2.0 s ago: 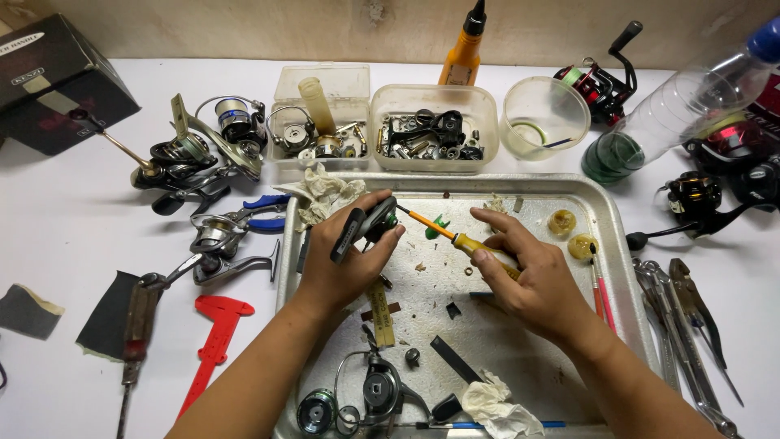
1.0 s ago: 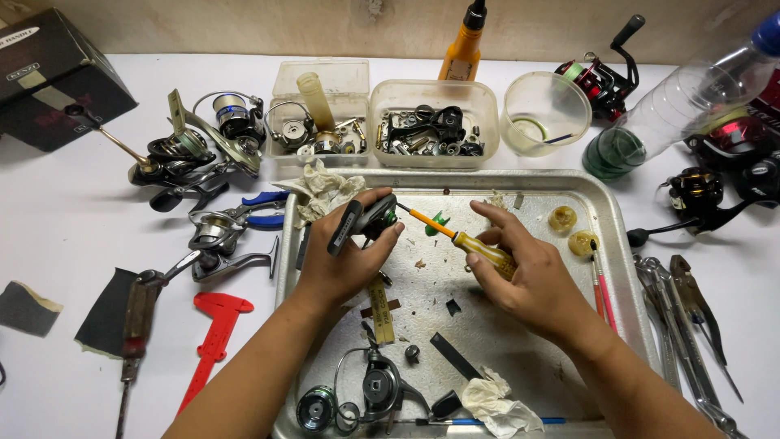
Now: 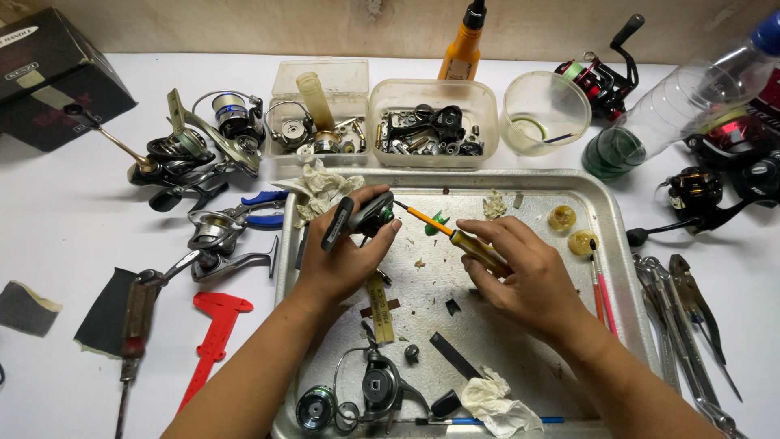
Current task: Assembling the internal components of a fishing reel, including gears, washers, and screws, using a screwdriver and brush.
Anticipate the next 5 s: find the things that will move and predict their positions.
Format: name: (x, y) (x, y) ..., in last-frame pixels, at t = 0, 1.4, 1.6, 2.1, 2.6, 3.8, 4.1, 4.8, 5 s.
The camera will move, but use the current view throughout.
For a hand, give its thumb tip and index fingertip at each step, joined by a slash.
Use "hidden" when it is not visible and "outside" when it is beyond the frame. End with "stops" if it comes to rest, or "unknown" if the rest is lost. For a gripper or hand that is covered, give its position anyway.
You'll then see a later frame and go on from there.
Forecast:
dark fishing reel body: (367, 216) (358, 201) (357, 201) (376, 219) (377, 221) (378, 221) (375, 219) stops
yellow-handled screwdriver with orange shaft: (459, 238) (449, 249) stops
right hand: (464, 258)/(455, 221) (456, 263)/(445, 238) (456, 266)/(446, 240) (460, 264)/(448, 241) (455, 264)/(445, 249) (450, 260)/(448, 251) (449, 260)/(449, 238) (450, 254)/(446, 239) (449, 262)/(444, 250)

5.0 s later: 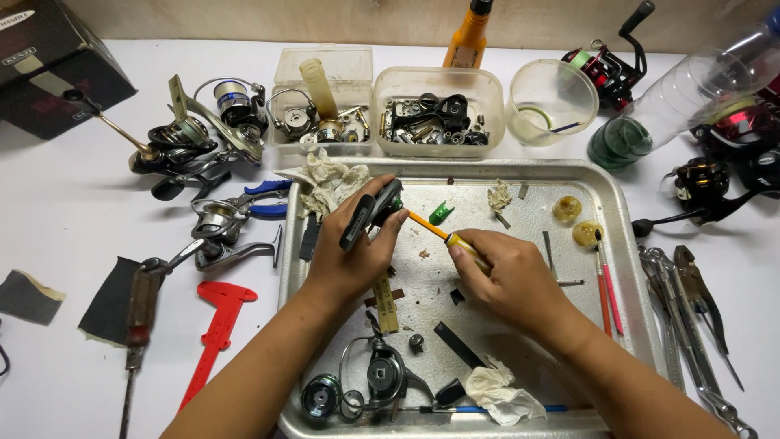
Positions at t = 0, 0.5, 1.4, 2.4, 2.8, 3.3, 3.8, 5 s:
dark fishing reel body: (379, 206) (379, 206) (379, 205) (371, 199) (373, 194) (366, 207) (366, 205) (361, 201)
dark reel side cover with green trim: (394, 204) (395, 204) (394, 203) (389, 198) (391, 195) (381, 206) (382, 206) (378, 198)
left hand: (403, 209)/(394, 173) (404, 209)/(395, 173) (404, 210)/(395, 173) (401, 206)/(390, 171) (402, 199)/(392, 168) (393, 210)/(384, 180) (391, 213)/(386, 184) (388, 210)/(378, 183)
right hand: (455, 251)/(450, 240) (456, 251)/(455, 235) (460, 244)/(456, 232) (460, 250)/(455, 221) (470, 242)/(468, 213) (462, 253)/(452, 237) (457, 258)/(449, 232) (472, 241)/(451, 210)

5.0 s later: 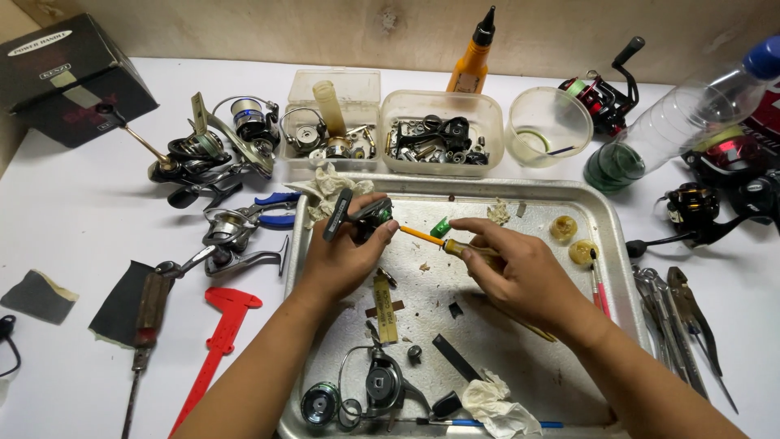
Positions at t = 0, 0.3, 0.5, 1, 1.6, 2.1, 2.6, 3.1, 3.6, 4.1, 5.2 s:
dark fishing reel body: (366, 216) (361, 212) (361, 211) (364, 215) (365, 217) (366, 217) (369, 214) (377, 221) (389, 227) (395, 230) (393, 231)
yellow-handled screwdriver with orange shaft: (451, 246) (449, 243) (450, 244) (451, 251) (452, 250) (461, 246) (476, 305) (475, 321) stops
dark reel side cover with green trim: (381, 213) (377, 211) (377, 210) (382, 215) (383, 216) (384, 217) (384, 215) (394, 221) (405, 230) stops
left hand: (391, 225)/(382, 199) (385, 219)/(377, 193) (394, 220)/(386, 198) (389, 223)/(386, 204) (393, 226)/(387, 205) (394, 227)/(389, 207) (392, 223)/(393, 208) (408, 224)/(407, 222) (400, 247)/(410, 207) (409, 249)/(419, 205) (404, 250)/(409, 210)
right hand: (469, 257)/(450, 227) (466, 252)/(451, 218) (457, 261)/(449, 219) (459, 270)/(447, 224) (460, 265)/(446, 242) (474, 262)/(460, 246) (486, 326)/(481, 304) (439, 253)/(438, 246) (417, 241)/(415, 241) (419, 244)/(420, 245) (427, 242)/(426, 241)

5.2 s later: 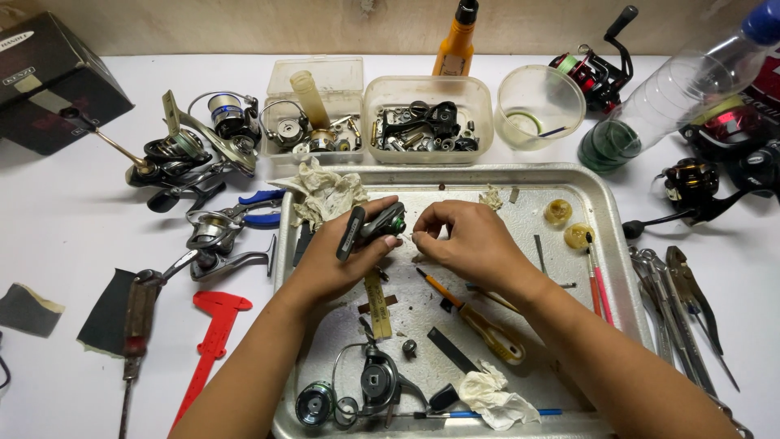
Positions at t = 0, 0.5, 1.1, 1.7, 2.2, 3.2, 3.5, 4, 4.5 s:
dark fishing reel body: (380, 224) (389, 234) (384, 228) (390, 239) (401, 243) (404, 243) (402, 237) (406, 243) (401, 238)
left hand: (392, 244)/(395, 202) (398, 247)/(407, 204) (394, 243)/(396, 199) (404, 252)/(404, 208) (398, 250)/(407, 207) (398, 252)/(403, 209) (399, 249)/(400, 207) (401, 255)/(404, 213) (407, 254)/(408, 216)
right hand: (415, 234)/(415, 232) (420, 220)/(413, 224) (421, 222)/(420, 215) (406, 231)/(406, 235) (417, 242)/(414, 236) (418, 244)/(416, 236) (419, 240)/(419, 239) (419, 245)/(425, 240) (416, 240)/(417, 235)

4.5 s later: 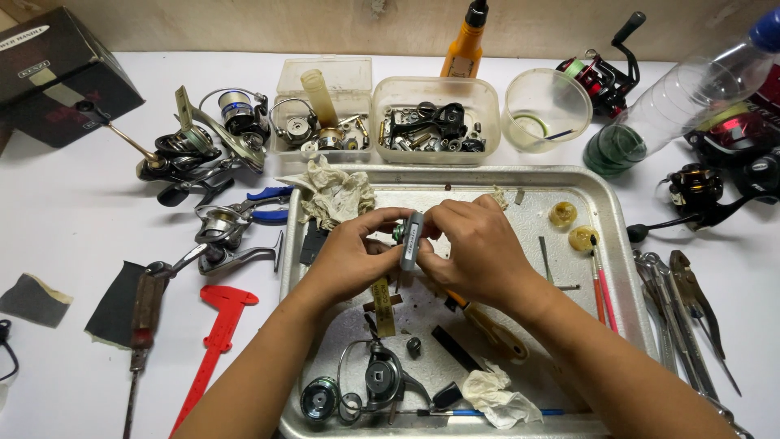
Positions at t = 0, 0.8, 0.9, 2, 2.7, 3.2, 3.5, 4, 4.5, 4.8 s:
dark fishing reel body: (408, 237) (404, 246) (404, 247) (407, 236) (413, 245) (416, 249) (417, 248) (421, 261) (446, 223) (440, 232)
dark reel side cover with green trim: hidden (414, 251) (415, 252) (464, 224) hidden hidden hidden hidden hidden hidden
left hand: (415, 252)/(415, 215) (412, 247)/(425, 237) (411, 249)/(423, 242) (397, 241)/(414, 224) (402, 247)/(414, 237) (405, 249)/(420, 235) (401, 246)/(416, 232) (404, 259)/(420, 238) (388, 210)/(396, 220) (390, 216)/(392, 227)
right hand: (424, 238)/(424, 234) (424, 252)/(404, 237) (428, 247)/(405, 239) (470, 237)/(458, 211) (445, 231)/(434, 213) (428, 241)/(418, 225) (434, 234)/(420, 230) (425, 247)/(416, 251) (452, 205)/(444, 212) (446, 215)/(439, 225)

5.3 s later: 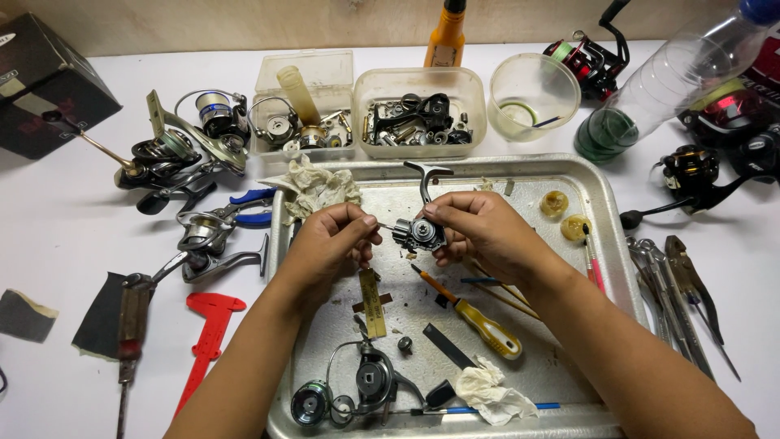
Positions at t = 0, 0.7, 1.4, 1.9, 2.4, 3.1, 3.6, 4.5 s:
dark fishing reel body: (423, 230) (422, 233) (419, 230) (420, 225) (408, 216) (386, 221) (338, 189) (330, 185)
left hand: (376, 218)/(374, 231) (376, 222)/(370, 233) (370, 218)/(369, 224) (389, 239)/(394, 204) (405, 246)/(407, 218) (394, 239)/(391, 226) (351, 204)/(342, 188) (341, 199)/(333, 183)
right hand: (430, 212)/(422, 222) (425, 213)/(417, 221) (419, 231)/(412, 218) (422, 228)/(415, 210) (409, 228)/(407, 199) (401, 235)/(395, 212) (371, 252)/(366, 244) (383, 237)/(377, 225)

